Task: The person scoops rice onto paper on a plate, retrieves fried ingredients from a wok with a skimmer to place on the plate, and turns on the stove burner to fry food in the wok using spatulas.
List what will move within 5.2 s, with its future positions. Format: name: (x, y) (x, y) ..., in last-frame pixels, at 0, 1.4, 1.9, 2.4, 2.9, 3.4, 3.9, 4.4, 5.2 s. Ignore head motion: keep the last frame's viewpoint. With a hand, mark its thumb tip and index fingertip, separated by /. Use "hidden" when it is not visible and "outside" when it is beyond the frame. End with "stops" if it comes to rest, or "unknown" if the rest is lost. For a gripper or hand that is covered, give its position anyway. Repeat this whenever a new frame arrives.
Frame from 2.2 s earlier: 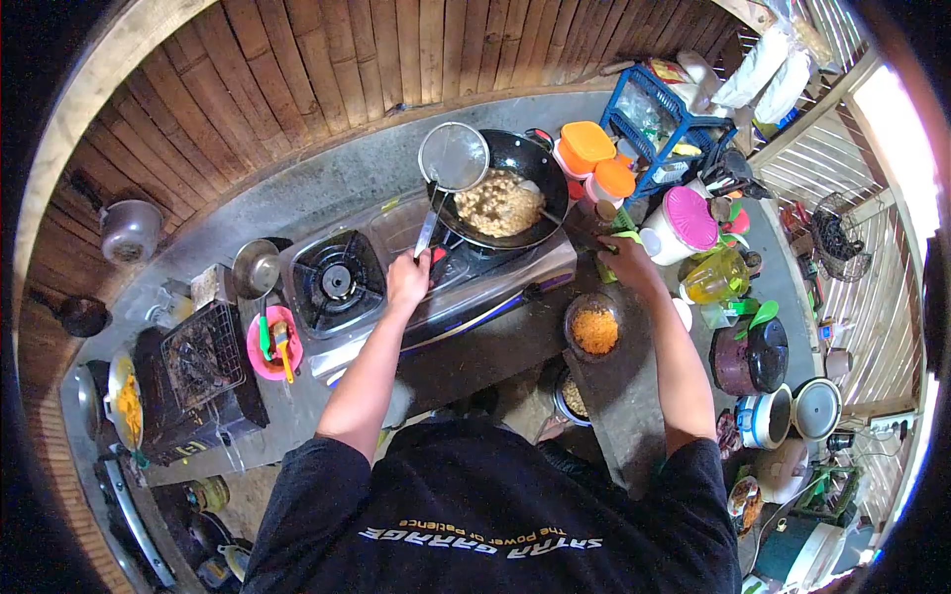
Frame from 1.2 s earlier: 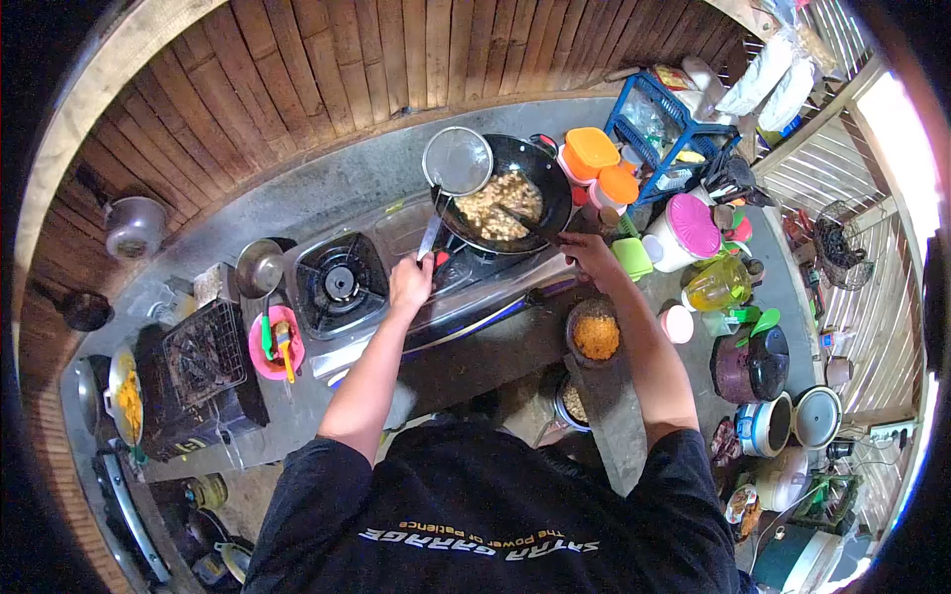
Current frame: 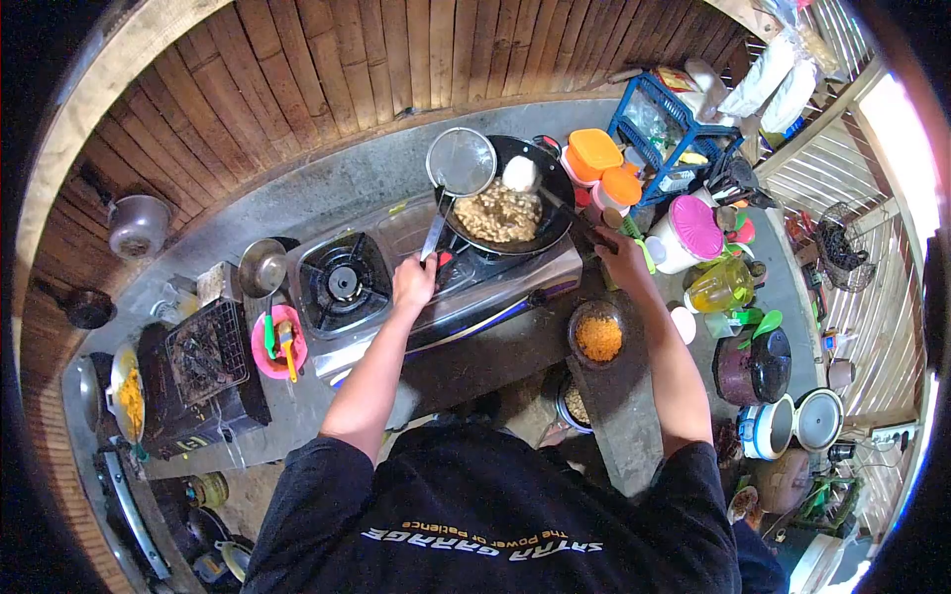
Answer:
metal spatula with dark handle: (551, 198) (548, 249) (566, 192) (527, 230) (565, 216) (541, 234) (567, 224) (557, 212) (532, 234)
right hand: (596, 248)/(599, 228) (590, 271)/(584, 258) (592, 240)/(596, 221) (570, 256)/(564, 245) (598, 262)/(598, 242) (584, 280)/(584, 257) (607, 274)/(604, 250) (596, 264)/(598, 242) (576, 269)/(568, 248)

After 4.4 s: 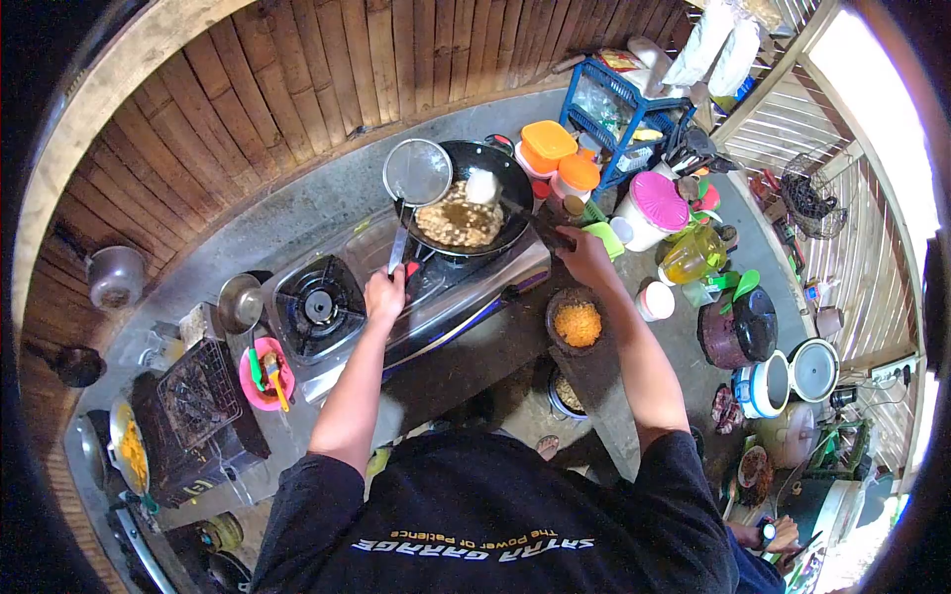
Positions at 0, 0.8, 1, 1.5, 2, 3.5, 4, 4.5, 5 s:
metal spatula with dark handle: (514, 206) (492, 232) (505, 208) (522, 236) (521, 190) (520, 236) (518, 193) (501, 235) (519, 199)
right hand: (559, 252)/(559, 229) (540, 259)/(530, 240) (557, 248)/(552, 222) (567, 260)/(559, 239) (559, 232)/(559, 210) (568, 258)/(560, 238) (563, 236)/(562, 214) (534, 255)/(525, 238) (552, 248)/(556, 224)

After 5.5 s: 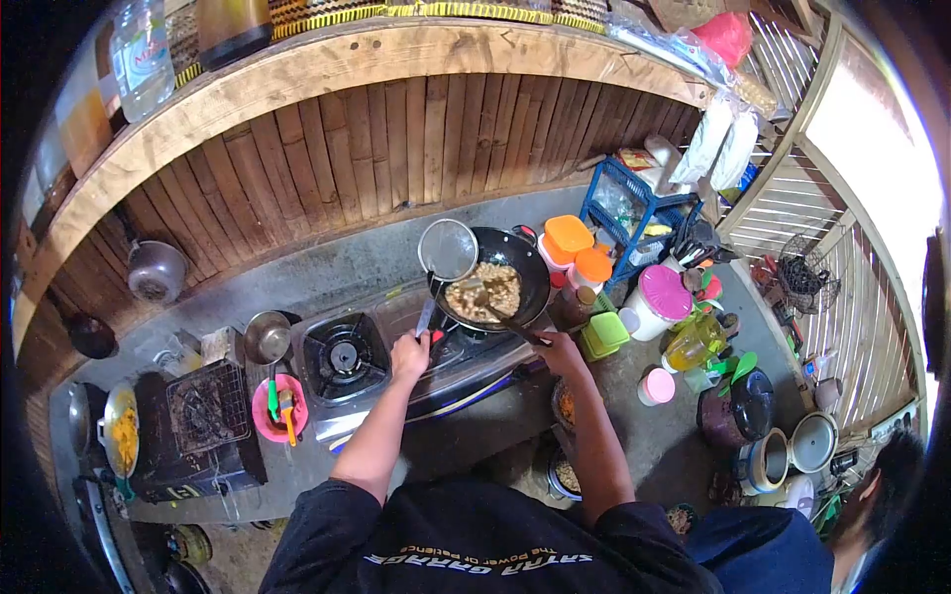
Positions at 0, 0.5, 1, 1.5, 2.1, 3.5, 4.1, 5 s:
metal spatula with dark handle: (511, 324) (531, 284) (509, 295) (533, 285) (522, 315) (545, 288) (521, 296) (520, 281)
right hand: (533, 351)/(534, 335) (562, 325)/(565, 304) (536, 322)/(535, 307) (582, 321)/(580, 299) (567, 342)/(564, 326) (581, 328)/(579, 309) (564, 333)/(561, 312) (560, 321)/(559, 299)

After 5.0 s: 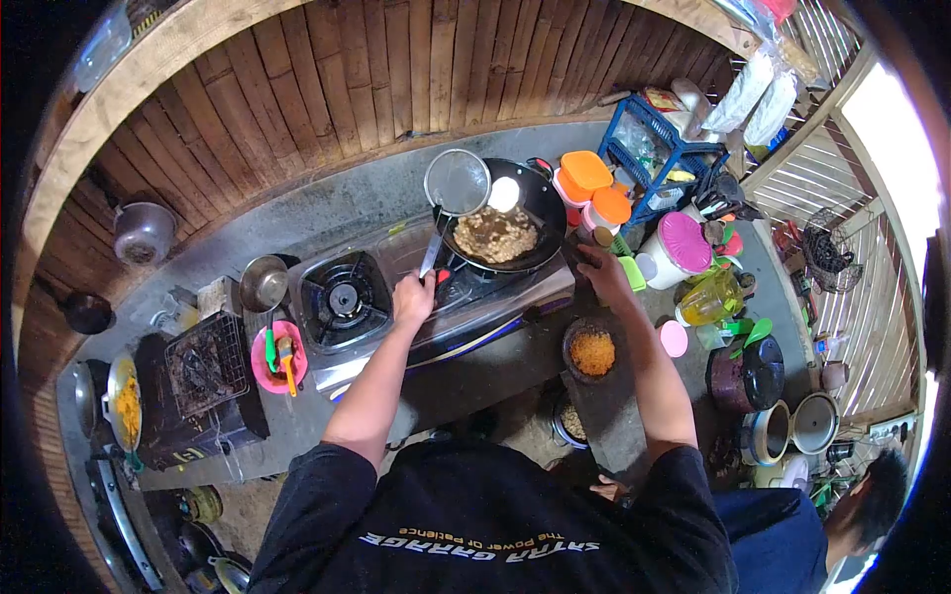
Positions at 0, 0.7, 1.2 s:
metal spatula with dark handle: (536, 218) (523, 245) (563, 224)
right hand: (578, 265)/(578, 240) (554, 268)/(550, 253) (597, 276)/(599, 252)

